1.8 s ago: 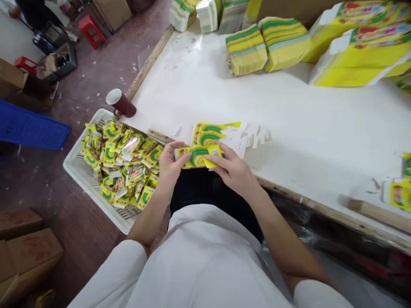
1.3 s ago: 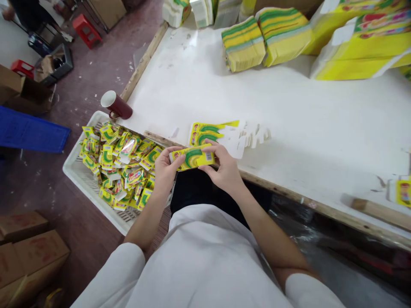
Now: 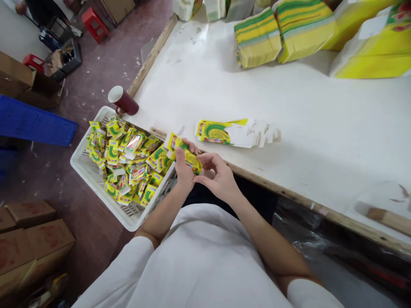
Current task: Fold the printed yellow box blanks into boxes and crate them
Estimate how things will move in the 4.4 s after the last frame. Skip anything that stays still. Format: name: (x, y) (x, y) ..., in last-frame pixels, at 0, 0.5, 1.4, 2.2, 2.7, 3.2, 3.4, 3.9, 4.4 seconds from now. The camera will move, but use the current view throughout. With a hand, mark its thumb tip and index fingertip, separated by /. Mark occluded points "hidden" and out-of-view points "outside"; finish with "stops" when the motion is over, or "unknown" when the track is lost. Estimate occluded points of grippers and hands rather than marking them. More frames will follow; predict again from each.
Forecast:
yellow printed box: (184, 153) (205, 156) (207, 167) (206, 158) (210, 157) (144, 164) stops
yellow printed box: (215, 133) (215, 133) (215, 133) (215, 133) (215, 133) (213, 135) (214, 137) (192, 155) (203, 168)
left hand: (176, 145)/(190, 145) (188, 167)/(190, 136) (213, 176)/(208, 145) (200, 159)/(189, 145) (205, 161)/(194, 147) (141, 165)/(128, 156) (169, 166)/(159, 150) (183, 156)/(200, 145) (208, 184)/(203, 148)
right hand: (192, 176)/(198, 160) (220, 157)/(217, 161) (207, 172)/(198, 156) (217, 168)/(211, 159) (215, 167)/(220, 154) (224, 146)/(223, 133) (220, 152)/(224, 137) (198, 176)/(203, 159) (214, 169)/(208, 164)

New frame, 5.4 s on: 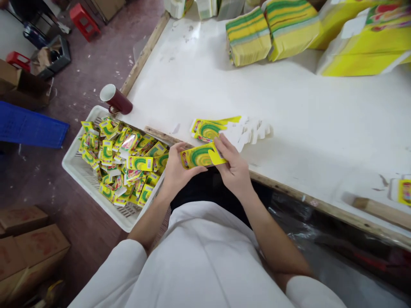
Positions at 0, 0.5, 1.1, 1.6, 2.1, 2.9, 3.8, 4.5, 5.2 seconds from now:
yellow printed box: (202, 156) (199, 161) (199, 163) (167, 156) (108, 175) stops
yellow printed box: (209, 131) (209, 131) (209, 131) (209, 131) (209, 134) (196, 156) (201, 169) (204, 162) hidden
left hand: (207, 169)/(186, 145) (190, 158)/(184, 148) (190, 158)/(181, 145) (151, 155)/(140, 146) (178, 157)/(166, 139) (186, 164)/(184, 143) (206, 173)/(198, 145) (203, 173)/(201, 155) (162, 156)/(149, 142)
right hand: (209, 163)/(207, 141) (207, 171)/(200, 167) (208, 174)/(204, 165) (196, 164)/(206, 135) (214, 152)/(221, 133) (213, 158)/(208, 159) (203, 169)/(194, 151) (209, 173)/(207, 164) (221, 142)/(220, 128)

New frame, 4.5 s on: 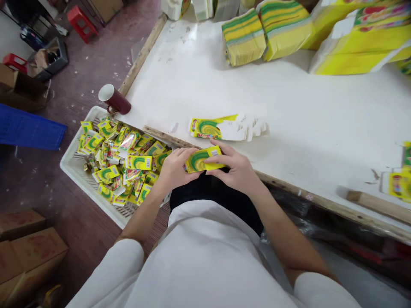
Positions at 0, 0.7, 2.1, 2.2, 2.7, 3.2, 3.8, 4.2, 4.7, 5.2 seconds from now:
yellow printed box: (207, 128) (208, 128) (196, 157) (195, 160) (203, 164) (199, 158) (201, 159) (196, 154) hidden hidden
yellow printed box: hidden hidden (209, 128) (209, 128) (209, 128) (209, 128) (209, 128) (209, 128) (210, 128) (191, 143)
left hand: (201, 170)/(200, 152) (161, 154)/(148, 140) (197, 178)/(183, 133) (201, 175)/(193, 141) (203, 174)/(205, 152) (199, 170)/(196, 151) (199, 170)/(199, 152) (197, 164)/(194, 146) (167, 158)/(157, 143) (183, 132)/(194, 132)
right hand: (208, 170)/(206, 161) (219, 140)/(218, 126) (215, 156)/(206, 160) (209, 161)/(203, 156) (205, 165)/(200, 140) (208, 166)/(199, 157) (209, 169)/(201, 162) (200, 160)/(194, 152) (217, 141)/(218, 126) (200, 159)/(205, 147)

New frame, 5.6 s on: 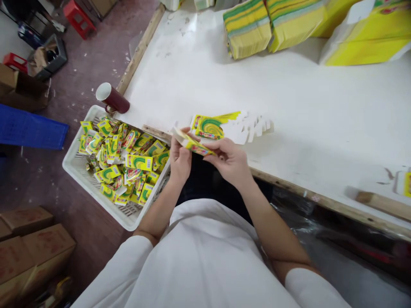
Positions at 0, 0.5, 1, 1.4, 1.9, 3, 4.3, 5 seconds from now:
yellow printed box: (193, 144) (198, 160) (203, 165) (201, 158) (199, 160) hidden hidden hidden
yellow printed box: (209, 127) (209, 127) (209, 127) (209, 127) (209, 127) (209, 128) (208, 171) (201, 160)
left hand: (184, 146)/(188, 137) (204, 173)/(199, 146) (203, 174)/(206, 153) (201, 171)/(196, 150) (197, 171)/(198, 151) (175, 159)/(165, 142) (214, 177)/(211, 148) (202, 170)/(201, 151)
right hand: (202, 157)/(203, 149) (205, 166)/(207, 150) (204, 165)/(201, 138) (206, 163)/(197, 155) (208, 168)/(200, 162) (216, 144)/(218, 128) (209, 158)/(203, 138) (210, 169)/(200, 161)

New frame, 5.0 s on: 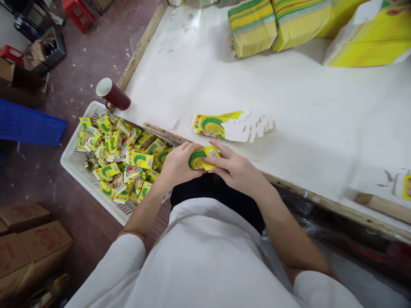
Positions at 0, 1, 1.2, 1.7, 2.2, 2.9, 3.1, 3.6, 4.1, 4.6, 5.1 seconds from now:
yellow printed box: (204, 158) (204, 155) (202, 150) (203, 155) (202, 152) hidden hidden hidden hidden hidden hidden
yellow printed box: (211, 126) (211, 126) (211, 126) (211, 126) (211, 126) (213, 126) (203, 132) (191, 141) (202, 162) (208, 165) (203, 158)
left hand: (204, 168)/(203, 149) (203, 165)/(200, 144) (198, 157)/(184, 141) (197, 156)/(192, 150) (199, 156)/(194, 152) (129, 141)/(98, 136) (197, 154)/(180, 127) (175, 150)/(189, 134) (218, 177)/(213, 141) (214, 174)/(215, 154) (203, 168)/(203, 149)
right hand: (212, 168)/(202, 160) (207, 165)/(200, 157) (211, 161)/(207, 152) (210, 165)/(212, 151) (210, 147)/(212, 140) (220, 140)/(221, 127) (210, 152)/(220, 136) (197, 158)/(200, 146) (212, 164)/(206, 152) (209, 167)/(211, 133) (208, 169)/(201, 151)

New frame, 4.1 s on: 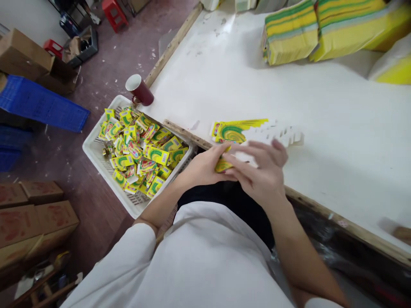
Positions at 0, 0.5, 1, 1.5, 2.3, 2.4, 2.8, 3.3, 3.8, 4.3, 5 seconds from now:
yellow printed box: (225, 162) (231, 166) (224, 159) (228, 155) (153, 133) stops
yellow printed box: (231, 133) (231, 133) (231, 133) (231, 133) (235, 130) (237, 131) (223, 139) (208, 143) (214, 148) (211, 144) (235, 143)
left hand: (236, 181)/(236, 144) (231, 177)/(235, 157) (220, 170)/(222, 151) (221, 165)/(224, 145) (224, 161)/(220, 147) (225, 161)/(222, 148) (229, 141)/(225, 129) (204, 133)/(212, 133) (209, 147)/(216, 130) (197, 132)/(213, 131) (212, 155)/(199, 117)
right hand: (232, 166)/(230, 152) (229, 169)/(235, 135) (226, 171)/(221, 152) (222, 164)/(226, 147) (242, 144)/(244, 130) (244, 144)/(247, 127) (230, 156)/(232, 141) (214, 162)/(226, 146) (216, 163)/(231, 149) (214, 164)/(227, 136) (252, 149)/(239, 147)

